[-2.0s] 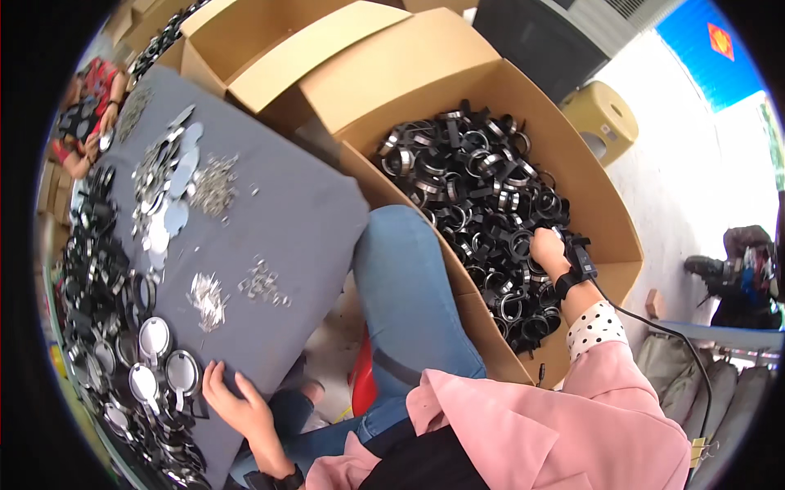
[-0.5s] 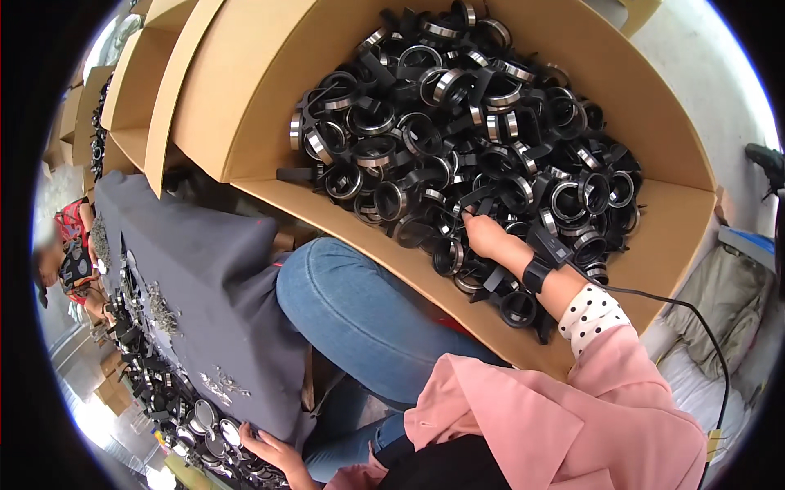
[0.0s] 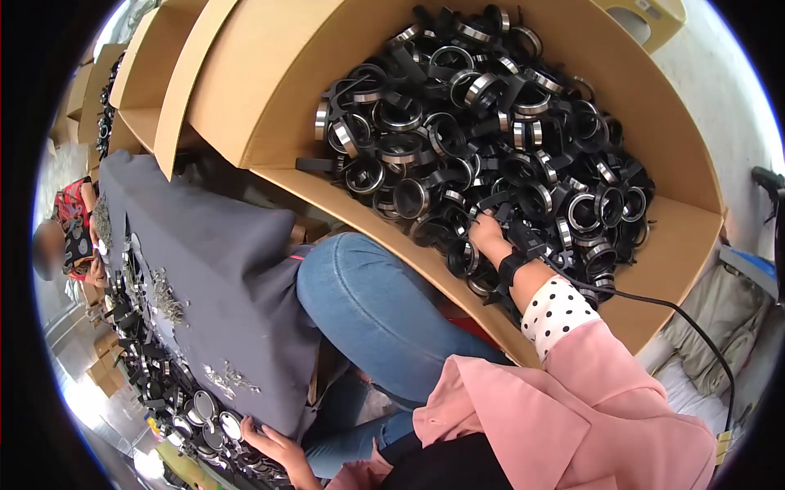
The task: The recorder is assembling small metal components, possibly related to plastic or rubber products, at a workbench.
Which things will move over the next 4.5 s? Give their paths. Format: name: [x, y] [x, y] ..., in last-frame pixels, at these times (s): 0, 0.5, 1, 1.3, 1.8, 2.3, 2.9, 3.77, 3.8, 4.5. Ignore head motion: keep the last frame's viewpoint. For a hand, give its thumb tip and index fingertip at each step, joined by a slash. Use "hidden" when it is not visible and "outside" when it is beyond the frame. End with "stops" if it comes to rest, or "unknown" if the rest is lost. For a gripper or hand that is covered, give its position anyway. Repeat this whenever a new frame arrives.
right hand: [471, 222]/[472, 221] [486, 223]/[487, 220] [539, 251]/[528, 247] [510, 255]/[507, 252] [485, 253]/[479, 236] [499, 265]/[495, 258] [519, 293]/[506, 275] [497, 268]/[498, 259] [492, 263]/[494, 253] [483, 249]/[494, 240]

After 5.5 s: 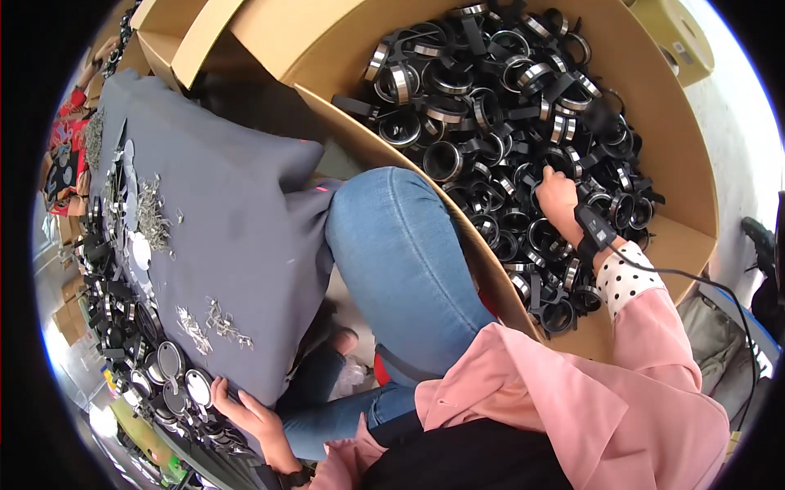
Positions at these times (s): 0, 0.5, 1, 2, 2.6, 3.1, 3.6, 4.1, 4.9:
right hand: [550, 195]/[551, 190] [559, 201]/[553, 189] [580, 203]/[578, 192] [515, 203]/[532, 183] [585, 209]/[580, 197] [498, 236]/[499, 227] [504, 250]/[505, 233] [508, 265]/[511, 261] [546, 243]/[545, 243]

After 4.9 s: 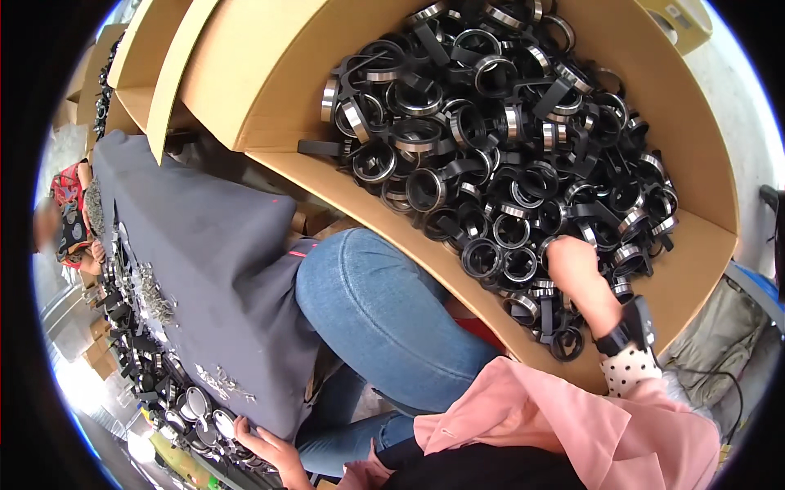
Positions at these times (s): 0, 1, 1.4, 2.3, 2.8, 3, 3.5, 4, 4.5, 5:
left hand: [256, 430]/[242, 422] [259, 427]/[241, 420] [261, 428]/[245, 421] [282, 411]/[263, 407] [282, 411]/[264, 405] [281, 415]/[262, 409] [266, 427]/[250, 419] [259, 424]/[244, 417] stops
right hand: [551, 255]/[551, 254] [496, 275]/[498, 259] [506, 251]/[508, 252] [234, 205]/[239, 200] [225, 183]/[231, 176] [236, 176]/[243, 168] [486, 241]/[496, 238] [546, 281]/[540, 272] [571, 317]/[570, 309] [554, 290]/[558, 279]

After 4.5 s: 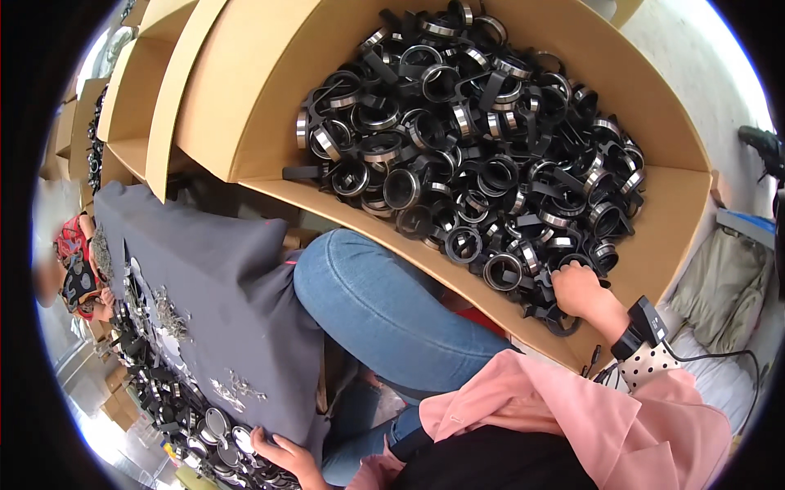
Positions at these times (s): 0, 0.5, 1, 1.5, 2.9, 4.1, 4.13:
right hand: [565, 292]/[563, 284] [541, 268]/[543, 257] [495, 216]/[497, 206] [528, 169]/[528, 162] [562, 300]/[567, 286] [584, 220]/[585, 211] [580, 222]/[581, 210]

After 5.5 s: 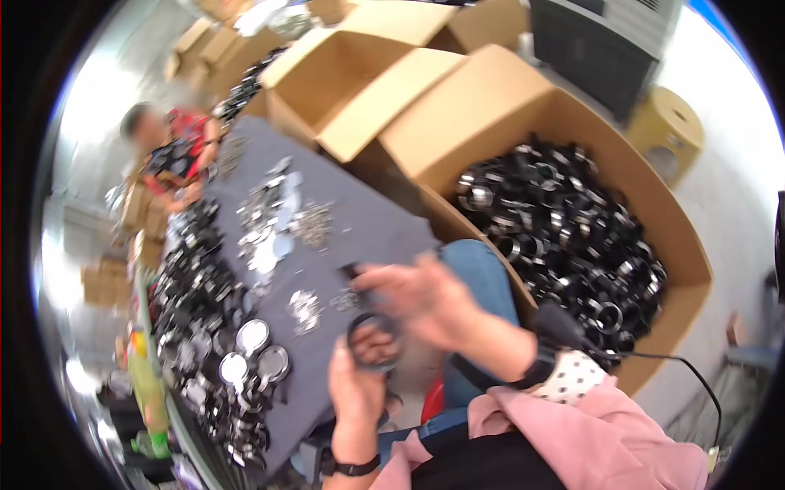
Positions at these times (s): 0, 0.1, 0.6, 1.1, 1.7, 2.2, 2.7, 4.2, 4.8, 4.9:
black ring handle with metal band: [373, 337] [350, 350] [413, 350] [403, 347] [405, 348] [406, 342] [406, 344] hidden hidden hidden
black ring handle with metal band: hidden hidden [525, 321] [550, 291] [580, 251] [580, 251] [580, 251] hidden hidden hidden
black ring handle with metal band: hidden hidden hidden hidden [530, 334] [612, 312] [592, 325] hidden hidden hidden
left hand: [340, 345]/[366, 331] [321, 354]/[333, 348] [390, 351]/[399, 359] [384, 342]/[394, 353] [388, 343]/[394, 353] [389, 338]/[395, 348] [388, 343]/[396, 350] [447, 371]/[427, 340] [345, 393]/[324, 368] [348, 403]/[330, 373]
right hand: [423, 247]/[357, 283] [406, 275]/[356, 297] [529, 329]/[526, 320] [557, 301]/[557, 298] [530, 346]/[528, 333] [618, 311]/[613, 284] [528, 346]/[527, 343] [568, 297]/[564, 278] [387, 253]/[371, 225] [392, 274]/[368, 247]

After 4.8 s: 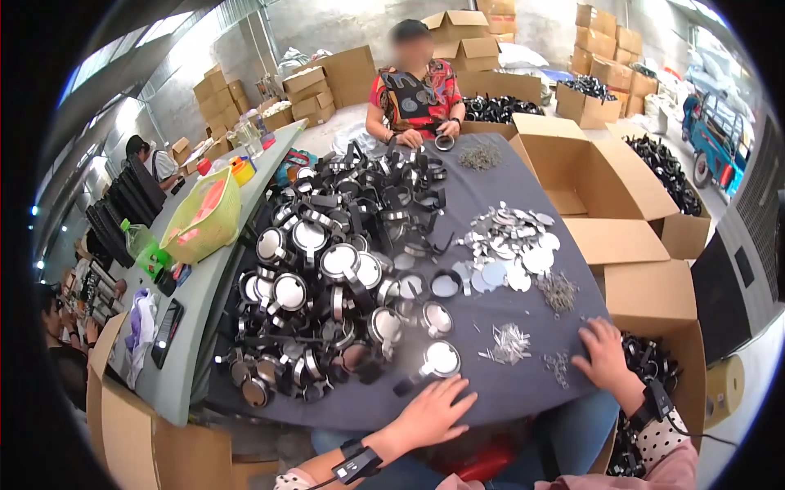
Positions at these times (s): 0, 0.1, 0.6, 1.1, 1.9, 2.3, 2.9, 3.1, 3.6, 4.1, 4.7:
left hand: [464, 424]/[474, 394] [451, 431]/[468, 399] [444, 451]/[463, 426] [435, 462]/[459, 433] [447, 441]/[452, 423] [316, 471]/[322, 462] [292, 444]/[306, 422] [288, 457]/[305, 434] [287, 469]/[304, 447] outside/[326, 487] unknown
right hand: [583, 352]/[592, 327] [569, 366]/[573, 337] [576, 385]/[577, 351] [570, 391]/[571, 362] [575, 423]/[592, 394] outside outside outside outside unknown

